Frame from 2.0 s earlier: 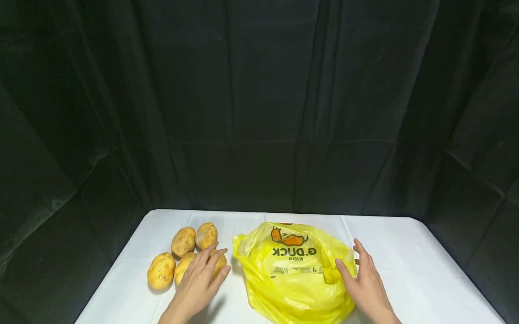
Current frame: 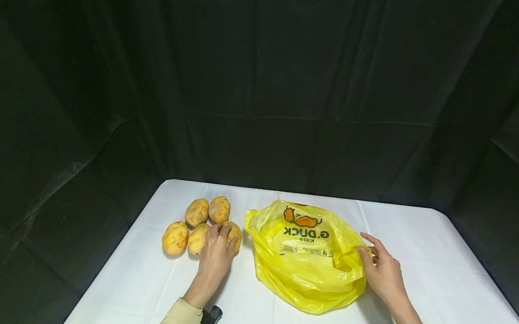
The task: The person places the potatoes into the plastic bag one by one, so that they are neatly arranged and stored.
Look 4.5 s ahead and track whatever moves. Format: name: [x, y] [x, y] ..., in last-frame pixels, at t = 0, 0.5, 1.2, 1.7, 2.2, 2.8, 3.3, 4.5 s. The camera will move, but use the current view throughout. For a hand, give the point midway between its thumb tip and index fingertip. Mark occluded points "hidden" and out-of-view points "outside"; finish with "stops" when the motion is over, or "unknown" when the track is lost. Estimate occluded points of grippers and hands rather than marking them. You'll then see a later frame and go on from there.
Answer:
yellow potato: [230, 238] [236, 237] [233, 228] [243, 224] [248, 224] [262, 232] [266, 233] [279, 236]
left hand: [244, 229] [245, 229] [243, 223] [252, 220] [257, 219] [271, 226] [274, 226] [286, 228]

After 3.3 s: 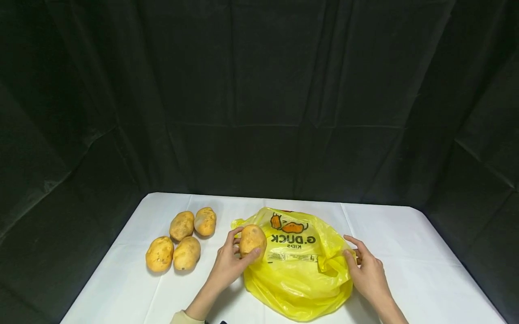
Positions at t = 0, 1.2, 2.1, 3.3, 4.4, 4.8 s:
yellow potato: [252, 243] [265, 244] [278, 243] [291, 241] [301, 241] [303, 240]
left hand: [262, 234] [273, 235] [285, 232] [297, 231] [307, 229] [308, 228]

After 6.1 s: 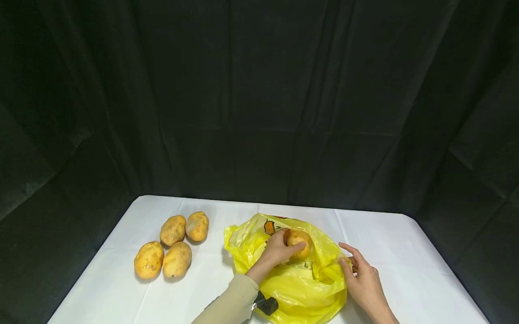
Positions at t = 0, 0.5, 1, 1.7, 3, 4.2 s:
left hand: [304, 232] [302, 232] [306, 234] [299, 235] [276, 241] [236, 245]

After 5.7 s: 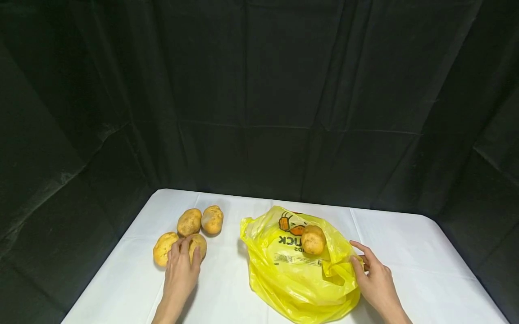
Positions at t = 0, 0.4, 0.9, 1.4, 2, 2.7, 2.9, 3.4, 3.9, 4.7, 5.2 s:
yellow potato: [194, 250] [194, 250] [197, 252] [200, 252] [204, 253] [204, 253] [208, 250] [217, 248] [225, 248] [236, 247] [243, 244]
left hand: [208, 238] [207, 240] [209, 243] [214, 240] [216, 243] [216, 244] [220, 243] [228, 240] [234, 239] [244, 238] [251, 235]

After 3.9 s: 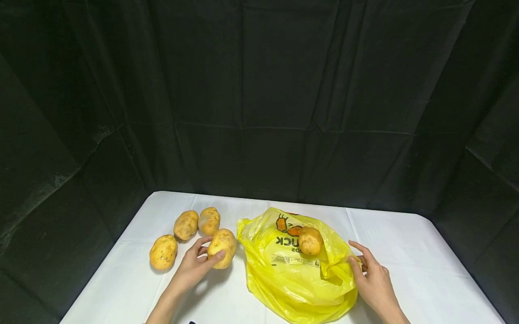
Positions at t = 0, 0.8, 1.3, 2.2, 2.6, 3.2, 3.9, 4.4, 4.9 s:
yellow potato: [222, 249] [233, 248] [240, 245] [254, 243] [259, 244] [265, 242] [275, 239] [278, 237] [278, 236]
left hand: [231, 240] [242, 239] [248, 236] [261, 234] [265, 234] [272, 234] [281, 230] [283, 229] [285, 227]

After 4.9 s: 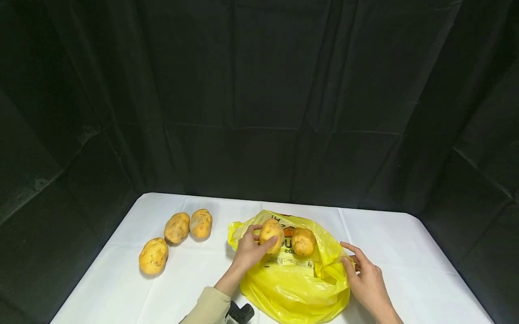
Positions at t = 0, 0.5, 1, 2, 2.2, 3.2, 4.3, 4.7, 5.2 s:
left hand: [278, 228] [282, 227] [284, 227] [287, 224] [286, 223] [284, 227] [254, 243] [235, 244] [218, 248]

